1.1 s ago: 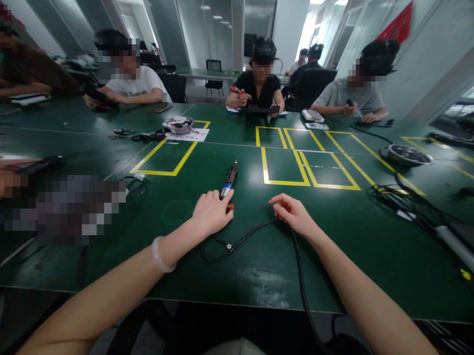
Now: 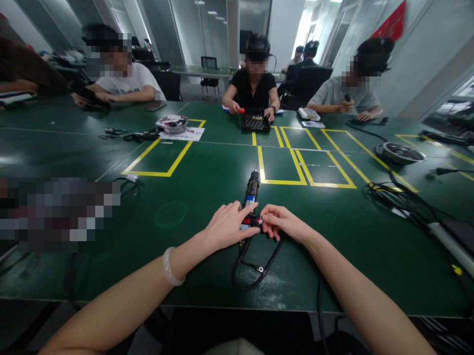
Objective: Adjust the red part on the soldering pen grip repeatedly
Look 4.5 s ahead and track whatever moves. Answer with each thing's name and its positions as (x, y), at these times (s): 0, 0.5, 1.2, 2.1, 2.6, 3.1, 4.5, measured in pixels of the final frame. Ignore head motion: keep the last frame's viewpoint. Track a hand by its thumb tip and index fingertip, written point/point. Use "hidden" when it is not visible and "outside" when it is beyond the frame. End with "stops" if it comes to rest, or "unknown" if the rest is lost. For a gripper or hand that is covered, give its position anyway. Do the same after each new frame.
black corded soldering pen with blue label and red part: (250, 202) (250, 201) (251, 202) (250, 202) (242, 199) (185, 170) (185, 175)
left hand: (257, 229)/(257, 204) (257, 230)/(257, 204) (257, 229)/(257, 204) (261, 230)/(258, 206) (250, 221)/(249, 200) (194, 184)/(188, 169) (194, 187)/(190, 177)
right hand: (260, 217)/(263, 219) (263, 228)/(260, 222) (258, 230)/(259, 223) (264, 230)/(259, 220) (273, 212)/(269, 205) (272, 209)/(268, 203) (270, 207)/(267, 203)

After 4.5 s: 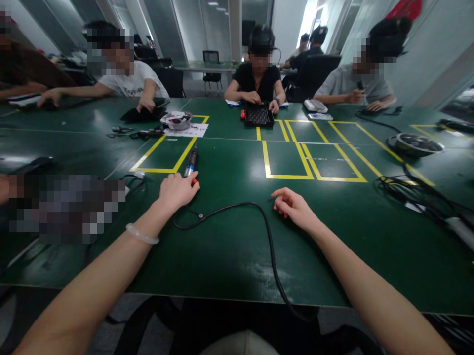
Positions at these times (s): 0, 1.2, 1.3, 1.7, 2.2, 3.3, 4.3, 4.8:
black corded soldering pen with blue label and red part: (190, 171) (252, 203) (251, 203) (251, 202) (251, 201) (251, 202) (235, 191) (183, 164)
left hand: (199, 182)/(195, 172) (268, 236)/(258, 202) (268, 236)/(258, 202) (264, 232)/(258, 203) (263, 233)/(258, 203) (262, 234)/(259, 204) (243, 213)/(241, 192) (194, 175)/(186, 162)
right hand: (276, 202)/(273, 198) (261, 225)/(266, 226) (262, 224)/(268, 225) (263, 221)/(265, 223) (264, 227)/(265, 225) (261, 229)/(264, 223) (274, 206)/(271, 204) (273, 205)/(270, 204)

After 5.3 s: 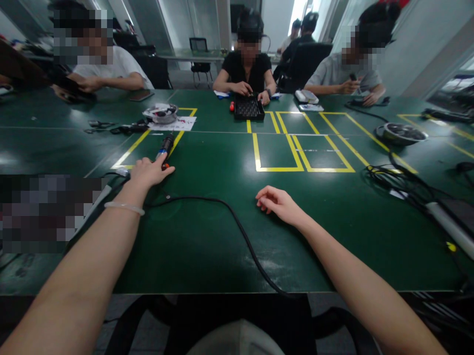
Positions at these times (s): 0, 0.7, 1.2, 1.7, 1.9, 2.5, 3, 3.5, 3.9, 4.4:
black corded soldering pen with blue label and red part: (161, 158) (184, 171) (236, 191) stops
left hand: (175, 166)/(164, 154) (196, 184)/(193, 172) (246, 211)/(245, 195) (249, 223)/(247, 193) stops
right hand: (261, 200)/(258, 200) (263, 196)/(259, 195) (252, 215)/(241, 205) (252, 217)/(243, 214) (247, 215)/(247, 214) (250, 210)/(255, 215) (250, 209)/(254, 214) (249, 207)/(253, 213) (249, 214)/(250, 213) (250, 217)/(249, 212)

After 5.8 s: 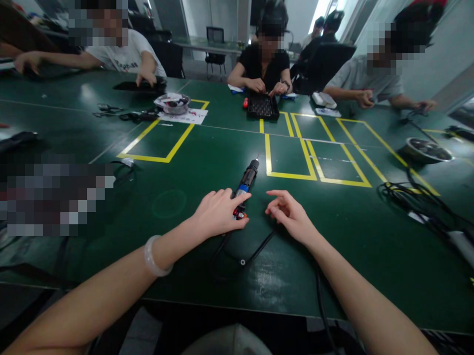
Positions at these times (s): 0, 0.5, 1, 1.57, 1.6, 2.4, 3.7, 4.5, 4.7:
black corded soldering pen with blue label and red part: (243, 191) (182, 152) (156, 143) (158, 144) (158, 144) (246, 191) (255, 196) stops
left hand: (246, 218)/(248, 194) (190, 167)/(184, 153) (169, 152)/(158, 145) (173, 154)/(160, 143) (173, 154)/(161, 144) (253, 221)/(252, 197) (264, 230)/(261, 201) stops
right hand: (271, 209)/(266, 195) (279, 199)/(277, 188) (274, 203)/(272, 193) (273, 203)/(270, 196) (273, 203)/(270, 196) (267, 216)/(260, 207) (265, 216)/(269, 218) (266, 225)/(265, 219) (266, 224)/(265, 220)

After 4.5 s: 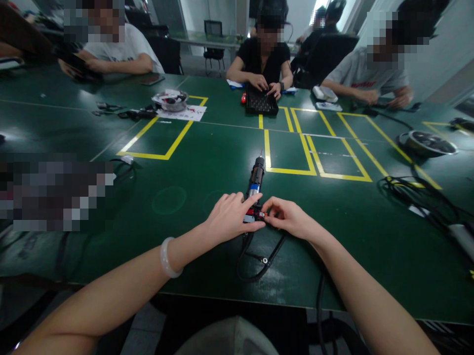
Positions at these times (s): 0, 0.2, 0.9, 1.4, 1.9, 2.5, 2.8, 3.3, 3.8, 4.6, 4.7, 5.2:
black corded soldering pen with blue label and red part: (254, 190) (254, 191) (254, 190) (240, 182) (180, 149) (161, 142) (161, 142) (185, 162) (247, 192) (253, 194) stops
left hand: (262, 224)/(260, 195) (262, 224)/(260, 195) (264, 219)/(261, 194) (247, 204)/(247, 183) (189, 163)/(182, 149) (170, 155)/(161, 142) (173, 156)/(161, 142) (194, 172)/(191, 160) (254, 216)/(256, 197) (260, 233)/(262, 199) stops
right hand: (265, 219)/(264, 214) (265, 219)/(264, 215) (268, 220)/(261, 213) (279, 198)/(276, 198) (278, 197)/(275, 196) (277, 198)/(274, 198) (276, 197)/(274, 198) (276, 197)/(274, 197) (265, 214)/(258, 209) (261, 214)/(267, 219) (261, 214)/(267, 219) (262, 223)/(263, 219)

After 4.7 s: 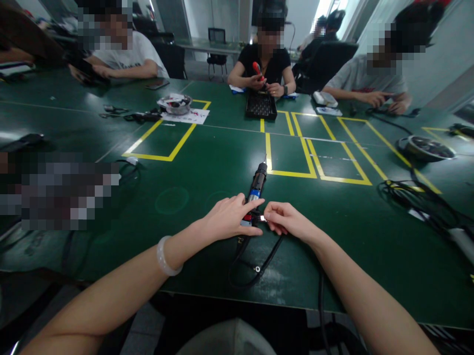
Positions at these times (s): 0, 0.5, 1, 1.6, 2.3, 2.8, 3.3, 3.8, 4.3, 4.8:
black corded soldering pen with blue label and red part: (254, 195) (255, 196) (255, 196) (255, 197) (245, 187) (188, 152) (177, 149) (166, 145) (176, 153) (229, 182)
left hand: (260, 233)/(263, 200) (261, 231)/(263, 200) (260, 230)/(263, 200) (262, 228)/(263, 200) (251, 213)/(250, 191) (199, 167)/(191, 153) unknown
right hand: (262, 215)/(268, 220) (263, 224)/(263, 219) (262, 225)/(264, 219) (260, 224)/(262, 218) (275, 202)/(275, 200) (277, 199)/(277, 197) (276, 200)/(275, 198) (275, 200)/(273, 200) (274, 200)/(272, 200) (270, 207)/(263, 201)

